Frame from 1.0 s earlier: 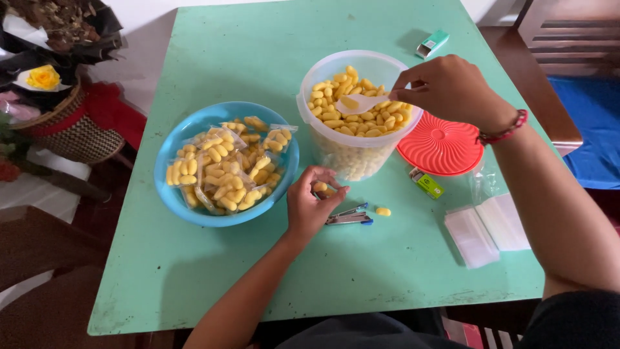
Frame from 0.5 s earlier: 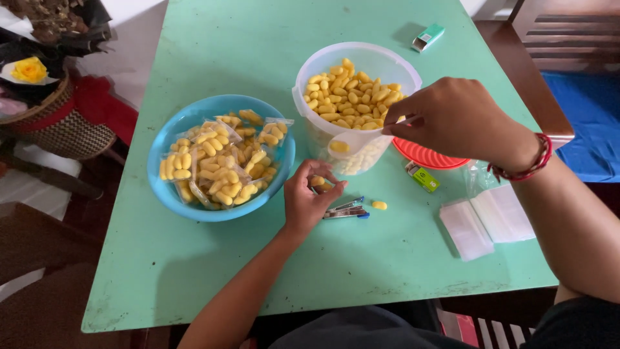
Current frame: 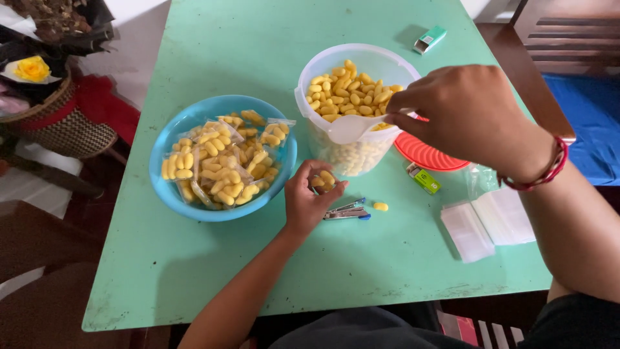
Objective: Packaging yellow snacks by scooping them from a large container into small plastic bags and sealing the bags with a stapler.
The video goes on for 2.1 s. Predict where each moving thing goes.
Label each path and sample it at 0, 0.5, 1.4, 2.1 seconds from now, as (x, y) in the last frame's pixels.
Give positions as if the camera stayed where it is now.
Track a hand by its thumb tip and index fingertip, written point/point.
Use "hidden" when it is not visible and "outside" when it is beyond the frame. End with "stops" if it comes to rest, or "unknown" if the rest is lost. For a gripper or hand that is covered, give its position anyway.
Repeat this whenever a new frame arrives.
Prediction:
translucent plastic spoon: (362, 125) (363, 103) (355, 100) (358, 103)
small clear plastic bag of yellow snacks: (323, 181) (322, 180) (323, 167) (327, 172)
right hand: (395, 111)/(398, 116) (383, 92)/(384, 92) (373, 93)/(377, 96) (381, 94)/(382, 96)

